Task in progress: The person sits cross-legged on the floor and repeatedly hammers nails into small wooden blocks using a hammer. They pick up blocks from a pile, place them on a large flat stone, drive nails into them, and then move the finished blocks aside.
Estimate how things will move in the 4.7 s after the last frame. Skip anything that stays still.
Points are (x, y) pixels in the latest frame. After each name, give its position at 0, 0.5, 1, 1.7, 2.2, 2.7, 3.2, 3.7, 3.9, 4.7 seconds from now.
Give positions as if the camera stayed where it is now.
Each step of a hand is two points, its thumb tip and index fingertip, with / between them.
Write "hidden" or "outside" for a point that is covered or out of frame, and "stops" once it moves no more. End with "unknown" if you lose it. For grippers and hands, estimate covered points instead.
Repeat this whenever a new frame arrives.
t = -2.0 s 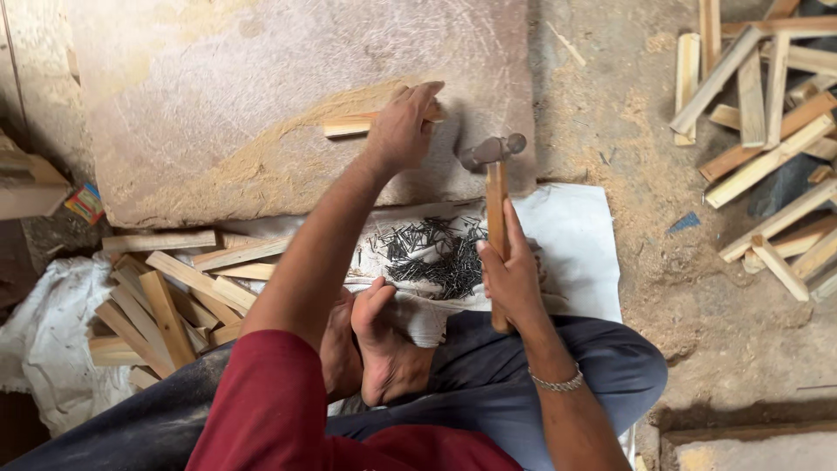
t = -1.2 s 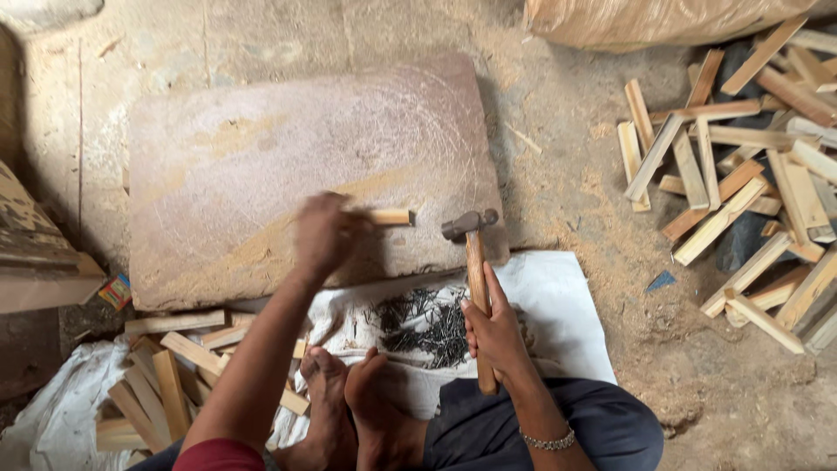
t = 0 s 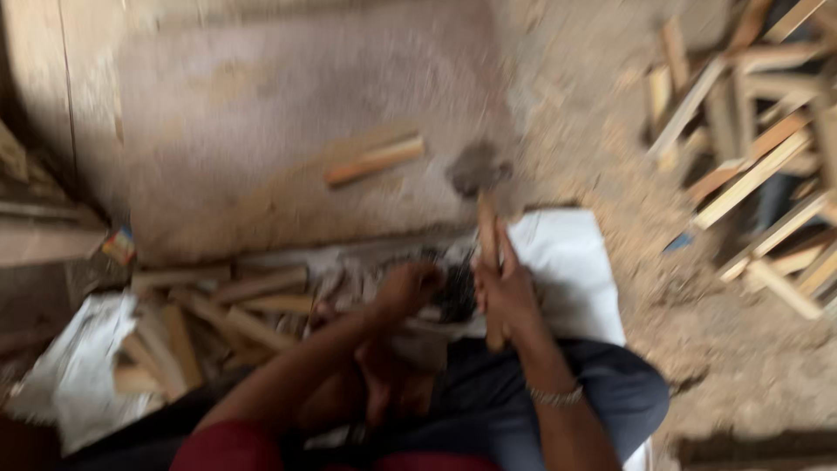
ball-peen hammer with wooden handle: (488, 233) (488, 237) (488, 237) (490, 238) (458, 160) (477, 144) (480, 241) (467, 241) (470, 245) (490, 231)
reddish-brown wooden block: (375, 160) (375, 160) (375, 160) (371, 165) (363, 163) (360, 162) (370, 163) (433, 127) (670, 117) hidden
small dark nail: hidden (417, 195) (401, 145) (409, 147) (415, 148) (404, 142) hidden hidden hidden hidden
left hand: (436, 284)/(436, 280) (418, 200)/(422, 192) (413, 144)/(416, 132) (418, 146)/(422, 141) (429, 148)/(405, 106) (407, 149)/(385, 102) (403, 140)/(402, 120) (427, 129)/(411, 98) (608, 103)/(605, 88) (279, 312)/(289, 292)
right hand: (474, 262)/(502, 223) (473, 264)/(502, 222) (473, 265)/(502, 226) (474, 267)/(503, 228) (449, 213)/(469, 168) (460, 203)/(475, 167) (470, 272)/(493, 233) (454, 265)/(478, 229) (456, 267)/(478, 231) (481, 255)/(503, 217)

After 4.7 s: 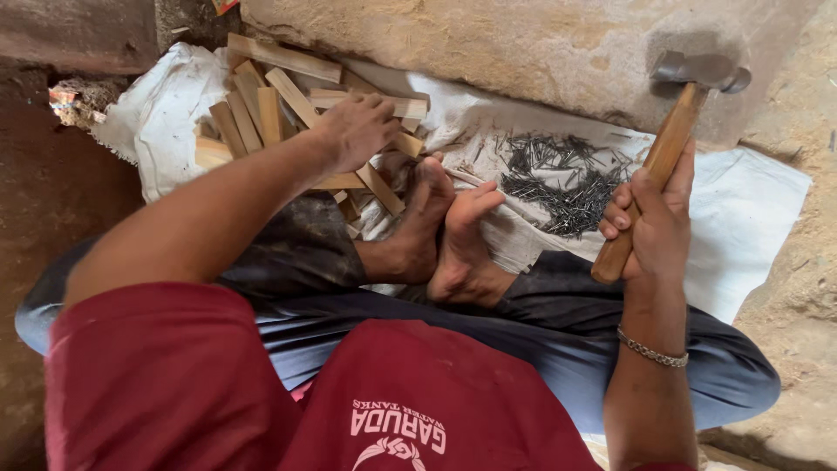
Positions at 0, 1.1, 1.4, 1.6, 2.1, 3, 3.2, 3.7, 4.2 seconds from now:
pale yellow wooden block: (392, 137) outside outside stops
small dark nail: hidden hidden hidden hidden hidden (629, 17) (628, 3) outside hidden
left hand: (370, 141)/(386, 124) (590, 11)/outside (556, 166)/(563, 161) (544, 205)/(547, 201) (555, 188)/(562, 182) (620, 19)/(624, 19) outside outside (651, 2)/outside

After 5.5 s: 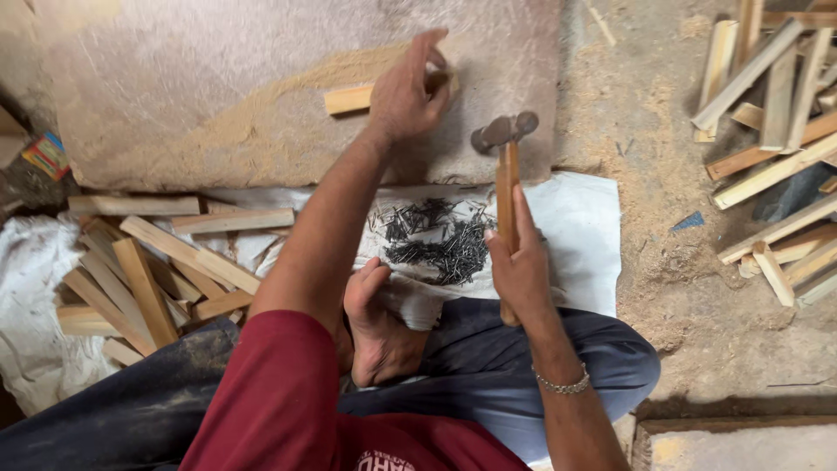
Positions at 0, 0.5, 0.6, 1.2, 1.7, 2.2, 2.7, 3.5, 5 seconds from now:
ball-peen hammer with wooden handle: (507, 196) (507, 199) (507, 198) (507, 201) (506, 197) (507, 201) (507, 198) (505, 199) (526, 118)
pale yellow wooden block: (388, 94) (407, 72) (384, 92) (381, 106) (381, 106) (381, 106) (381, 106) (382, 105) (371, 102)
small dark nail: hidden hidden hidden hidden hidden (440, 228) (429, 197) (426, 85) hidden
left hand: (438, 86)/(443, 33) (359, 20)/(347, 33) (324, 58)/(310, 89) (442, 259)/(438, 249) (437, 250)/(441, 245) (435, 233)/(440, 225) (425, 195)/(424, 190) (419, 81)/(429, 79) (428, 89)/(412, 33)
right hand: (488, 228)/(524, 178) (488, 232)/(523, 184) (489, 231)/(524, 183) (488, 229)/(522, 181) (486, 227)/(520, 180) (488, 238)/(522, 190) (485, 237)/(522, 187) (485, 236)/(521, 189) (485, 183)/(533, 139)

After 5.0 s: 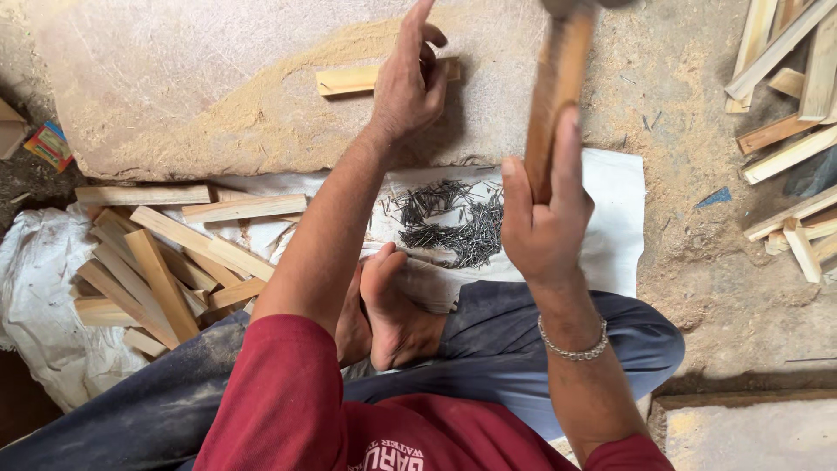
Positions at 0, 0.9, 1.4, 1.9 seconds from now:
ball-peen hammer with wooden handle: (556, 92) (495, 198) (519, 193) (535, 209)
left hand: (441, 60)/outside (370, 62)/(366, 4) (558, 84)/(542, 41) outside
right hand: (509, 163)/(563, 114) (469, 225)/(516, 186) (504, 230)/(533, 195) (513, 230)/(550, 204)

